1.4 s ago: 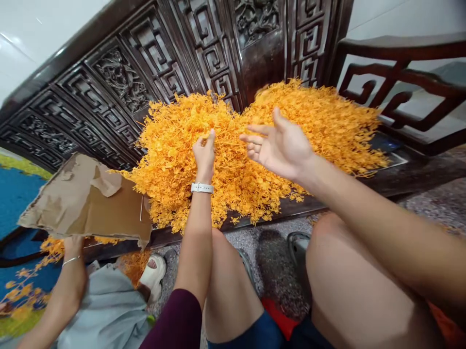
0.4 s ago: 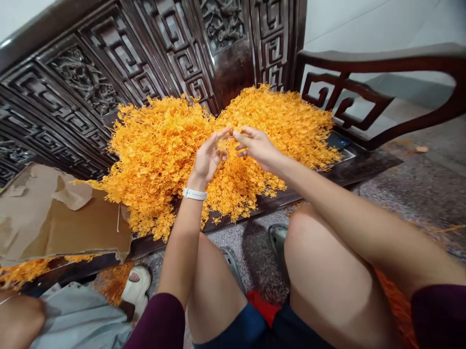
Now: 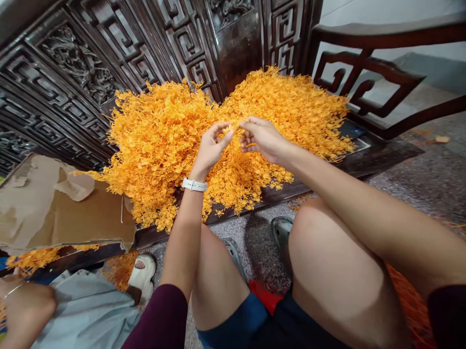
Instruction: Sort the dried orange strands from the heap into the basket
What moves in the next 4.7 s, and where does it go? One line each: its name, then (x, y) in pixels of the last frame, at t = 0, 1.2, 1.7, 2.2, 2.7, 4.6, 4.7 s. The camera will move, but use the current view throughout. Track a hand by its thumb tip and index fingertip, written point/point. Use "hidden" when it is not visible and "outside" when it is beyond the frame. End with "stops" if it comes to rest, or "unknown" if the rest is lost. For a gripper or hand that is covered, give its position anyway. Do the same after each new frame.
dried orange sprig with wiry stems: (234, 131) (239, 130) (240, 132) (240, 131) (237, 130) (114, 121) (101, 120)
left hand: (234, 130)/(235, 126) (239, 129)/(241, 135) (244, 130)/(243, 139) (239, 132)/(244, 136) (216, 138)/(220, 139) (113, 128)/(123, 124) (105, 131)/(116, 124)
right hand: (238, 123)/(243, 128) (240, 124)/(244, 125) (244, 124)/(247, 126) (242, 127)/(245, 126) (249, 121)/(248, 125) (211, 143)/(212, 145) (224, 134)/(224, 134)

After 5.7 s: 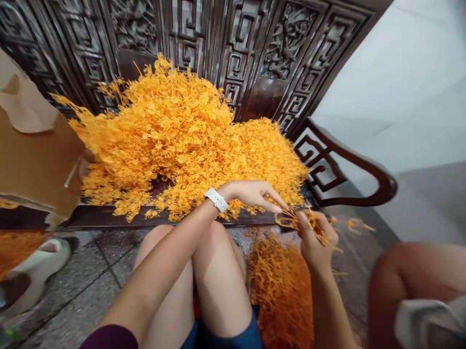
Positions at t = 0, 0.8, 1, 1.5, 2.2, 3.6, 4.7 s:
long leafy dried orange sprig: hidden hidden hidden hidden (204, 145) (210, 206) (283, 182)
left hand: (282, 213)/(287, 216) (210, 141)/(213, 128) (197, 143)/(185, 116) (196, 141)/(185, 120) (198, 142)/(182, 118) (189, 149)/(182, 118) (280, 181)/(266, 188)
right hand: (297, 213)/(297, 214) (222, 205)/(219, 202) (209, 150)/(208, 143) (214, 151)/(229, 156) (210, 148)/(211, 152) (214, 247)/(221, 266) (291, 176)/(293, 179)

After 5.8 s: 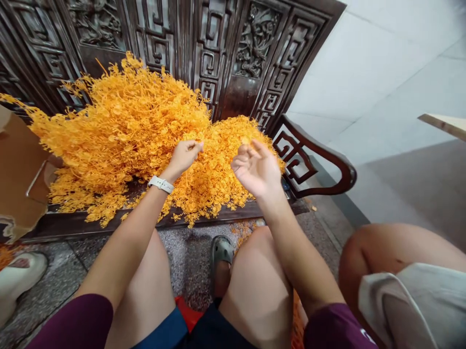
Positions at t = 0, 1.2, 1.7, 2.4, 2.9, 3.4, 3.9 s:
long leafy dried orange sprig: (205, 144) (223, 144) (229, 150) (224, 155) (220, 156) (188, 149) (198, 146)
left hand: (205, 142)/(204, 153) (216, 145)/(217, 144) (215, 158)/(232, 153) (228, 154)/(224, 162) (222, 155)/(215, 162) (190, 140)/(187, 142) (191, 133)/(192, 135)
right hand: (247, 136)/(248, 152) (239, 143)/(242, 144) (251, 131)/(237, 146) (225, 148)/(228, 153) (236, 140)/(237, 143) (242, 140)/(241, 142) (203, 156)/(206, 149)

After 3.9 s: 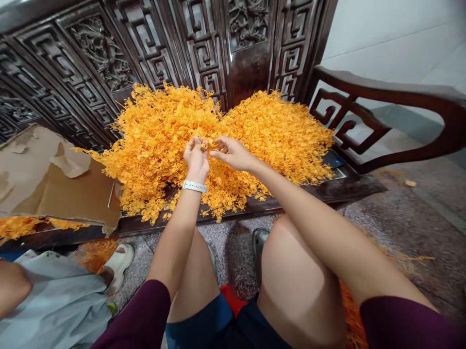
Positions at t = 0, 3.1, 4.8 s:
long leafy dried orange sprig: (205, 146) (207, 147) (215, 141)
left hand: (198, 136)/(198, 138) (212, 144)/(214, 145) (218, 137)/(223, 144)
right hand: (211, 154)/(213, 147) (199, 137)/(210, 151) (207, 127)/(217, 132)

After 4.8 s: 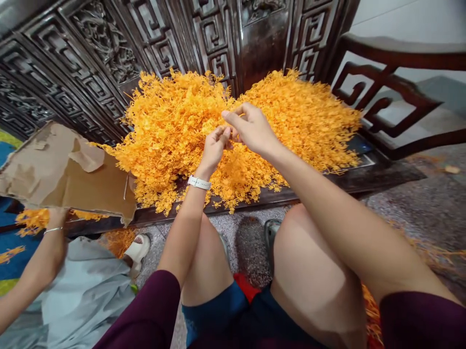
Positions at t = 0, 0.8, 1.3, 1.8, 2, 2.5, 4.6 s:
long leafy dried orange sprig: (227, 130) (206, 133) (225, 130) (203, 128) (213, 133) (205, 117) (221, 135)
left hand: (231, 126)/(235, 133) (210, 125)/(212, 131) (224, 131)/(229, 132) (211, 131)/(216, 135) (216, 127)/(218, 127) (190, 120)/(195, 107) (219, 129)/(219, 132)
right hand: (220, 114)/(230, 119) (199, 225)/(205, 194) (226, 115)/(236, 127) (198, 114)/(190, 136) (214, 122)/(213, 131) (223, 140)/(215, 116) (237, 122)/(241, 115)

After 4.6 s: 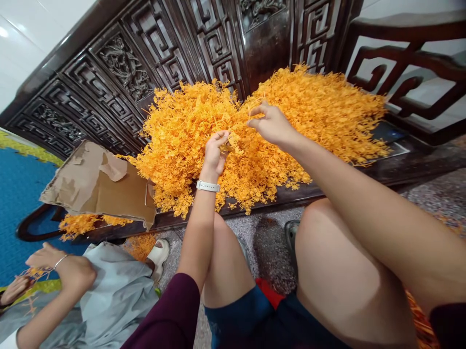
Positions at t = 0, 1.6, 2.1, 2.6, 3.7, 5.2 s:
long leafy dried orange sprig: (231, 139) (226, 139) (223, 119) (209, 121) (199, 138) (209, 126)
left hand: (229, 133)/(229, 135) (210, 123)/(226, 129) (216, 103)/(224, 114) (200, 113)/(206, 113) (197, 124)/(201, 131) (205, 121)/(210, 122)
right hand: (246, 125)/(249, 117) (229, 140)/(232, 136) (229, 134)/(217, 138) (214, 130)/(216, 137) (217, 215)/(208, 223) (215, 119)/(209, 133)

